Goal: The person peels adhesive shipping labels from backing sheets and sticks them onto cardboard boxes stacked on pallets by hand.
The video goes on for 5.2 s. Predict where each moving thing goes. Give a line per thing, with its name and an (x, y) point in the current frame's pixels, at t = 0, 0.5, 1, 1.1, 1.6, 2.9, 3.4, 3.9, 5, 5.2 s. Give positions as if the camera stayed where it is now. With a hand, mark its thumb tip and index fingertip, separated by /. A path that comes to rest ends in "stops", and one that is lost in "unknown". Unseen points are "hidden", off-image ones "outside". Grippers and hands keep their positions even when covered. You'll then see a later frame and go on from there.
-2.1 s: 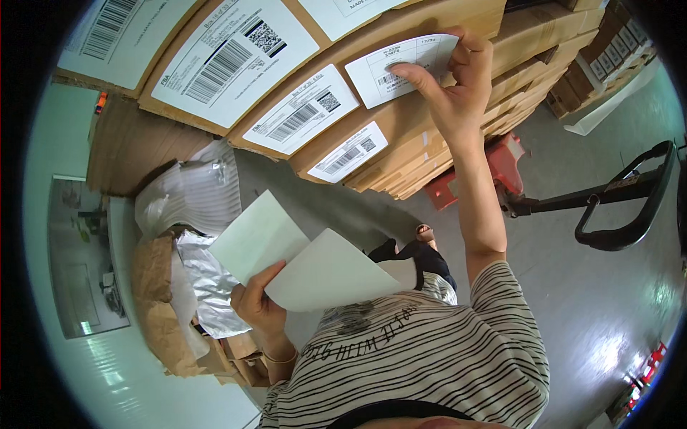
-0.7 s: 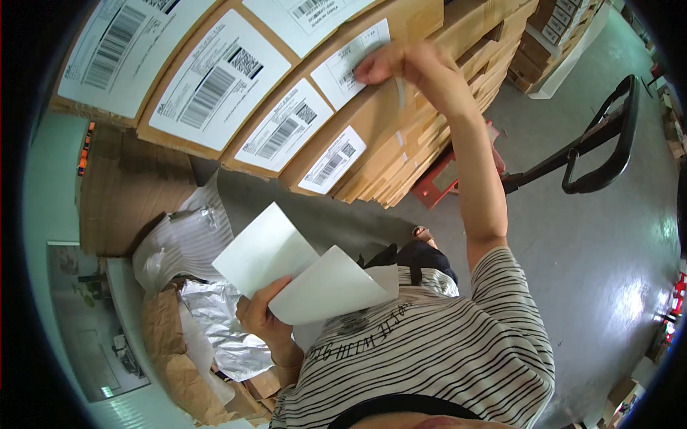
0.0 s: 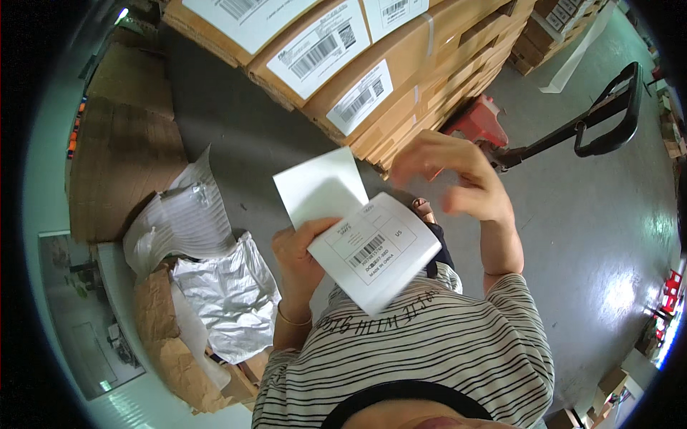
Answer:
strip of label backing sheets: (333, 204) (329, 205) (303, 223) (291, 225) (288, 223) (303, 227) (473, 225) (633, 219) (631, 63) (614, 41)
white barcode shipping label: (374, 249) (375, 238) (471, 111) (439, 78) (420, 62) (410, 47) (424, 51) stops
white barcode shipping label: hidden hidden hidden hidden hidden hidden hidden (628, 249) (642, 85) (631, 54)
left hand: (345, 229)/(340, 220) (347, 234)/(341, 225) (297, 245)/(290, 237) (292, 249)/(284, 243) (295, 243)/(287, 236) (305, 251)/(300, 241) (470, 255)/(473, 245) (626, 229)/(631, 223) (634, 78)/(636, 71) (616, 52)/(618, 44)
right hand: (423, 227)/(410, 189) (389, 223)/(379, 190) (462, 82)/(474, 60) (442, 67)/(465, 43) (416, 64)/(448, 32) (385, 68)/(430, 24) (555, 254)/(536, 224) (666, 284)/(656, 259) (645, 79)/(646, 75) (636, 48)/(636, 45)

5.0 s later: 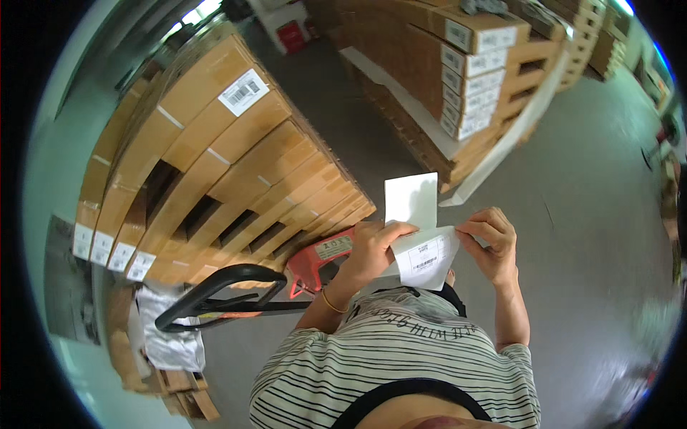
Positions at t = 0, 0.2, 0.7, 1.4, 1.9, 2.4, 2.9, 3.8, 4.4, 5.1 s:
strip of label backing sheets: (412, 212) (389, 173) (351, 126) (329, 84) (325, 86) (320, 91) (322, 92) (326, 95) (335, 98) (314, 74)
white barcode shipping label: (426, 258) (429, 184) (345, 58) (258, 61) (258, 59) (259, 59) (261, 60) (260, 61) (259, 64) (269, 65)
left hand: (412, 244)/(415, 231) (383, 198)/(390, 179) (337, 138)/(331, 127) (334, 94)/(321, 86) (333, 93)/(319, 87) (327, 97)/(315, 91) (330, 98)/(317, 93) (331, 102)/(320, 95) (336, 109)/(328, 99) (328, 88)/(324, 86)
right hand: (462, 235)/(464, 228) (456, 161)/(455, 153) (342, 47)/(342, 37) (258, 70)/(250, 55) (256, 70)/(250, 53) (256, 64)/(251, 52) (258, 67)/(252, 54) (277, 80)/(255, 70) (281, 99)/(257, 80) (333, 59)/(324, 59)

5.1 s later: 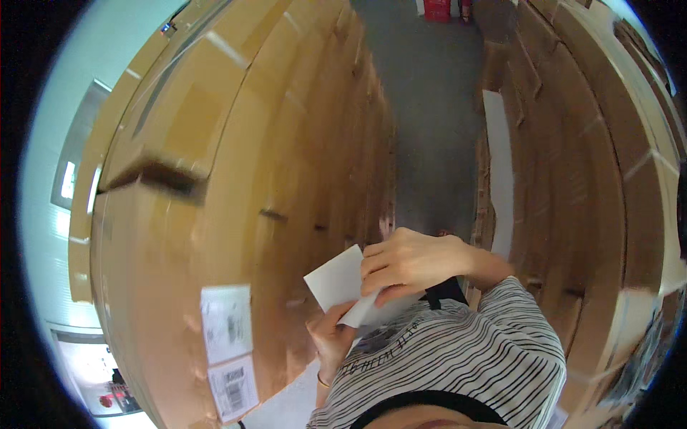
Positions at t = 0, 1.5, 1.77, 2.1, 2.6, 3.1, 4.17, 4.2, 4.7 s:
strip of label backing sheets: (346, 287) outside outside outside (322, 2) (312, 5) (316, 10) stops
left hand: (358, 312)/(354, 306) (382, 5)/outside outside outside (337, 2)/outside (328, 3)/(316, 2) (332, 8)/(319, 6) stops
right hand: (388, 310)/(373, 295) outside outside outside outside outside outside outside outside

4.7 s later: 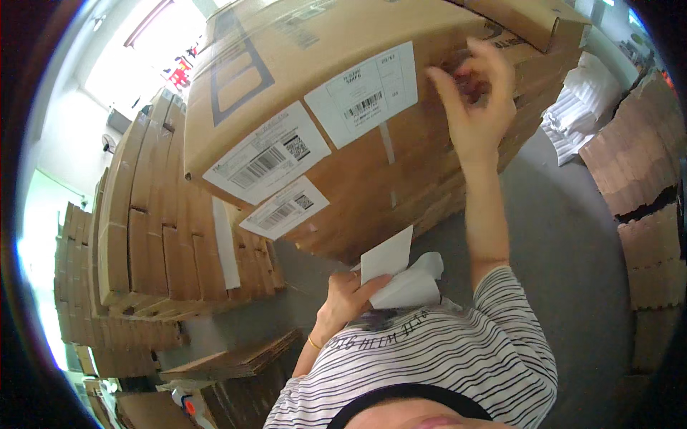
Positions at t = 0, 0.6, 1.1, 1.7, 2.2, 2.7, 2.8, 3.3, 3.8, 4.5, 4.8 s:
strip of label backing sheets: (399, 273) (374, 267) (367, 257) (330, 260) (328, 284) (321, 284) (321, 282) (317, 278) (345, 275) (445, 180) (531, 163)
white barcode shipping label: hidden hidden (413, 286) (367, 287) (395, 190) (370, 165) (367, 163) (356, 158) (259, 166) stops
left hand: (372, 294)/(389, 276) (365, 293)/(372, 279) (372, 289)/(373, 276) (345, 289)/(341, 278) (323, 302)/(321, 291) (318, 307)/(320, 290) (318, 306)/(320, 289) (317, 305)/(318, 288) (334, 301)/(345, 285) (436, 201)/(437, 192) (533, 134)/(536, 87)
right hand: (413, 87)/(456, 40) (366, 155)/(387, 74) (414, 280)/(409, 254) (380, 271)/(370, 253) (402, 177)/(422, 145) (361, 165)/(387, 131) (360, 165)/(386, 132) (381, 145)/(414, 111) (485, 134)/(422, 111) (465, 241)/(462, 225) (533, 230)/(526, 230)

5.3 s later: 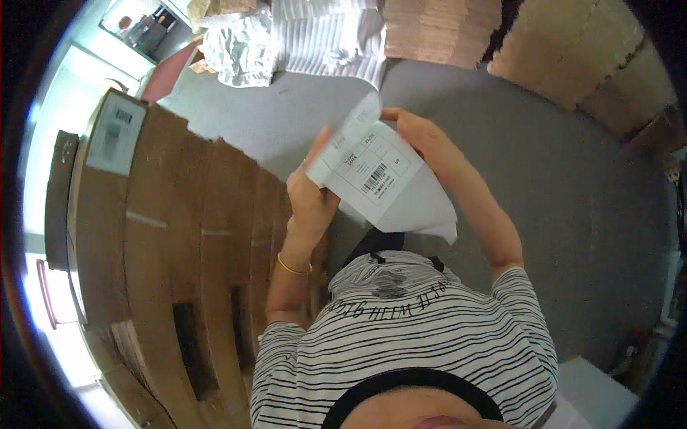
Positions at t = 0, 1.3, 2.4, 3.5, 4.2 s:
strip of label backing sheets: (395, 188) (277, 124) (309, 124) (310, 135) (308, 121)
white barcode shipping label: (375, 168) (267, 83) (152, 157) (147, 155) (138, 163)
left hand: (359, 185)/(352, 156) (295, 125)/(282, 122) (327, 137)/(309, 130) (333, 147)/(312, 138) (325, 128)/(310, 123)
right hand: (394, 143)/(377, 130) (241, 55)/(242, 59) (150, 158)/(129, 149) (187, 148)/(135, 159) (225, 162)/(161, 173)

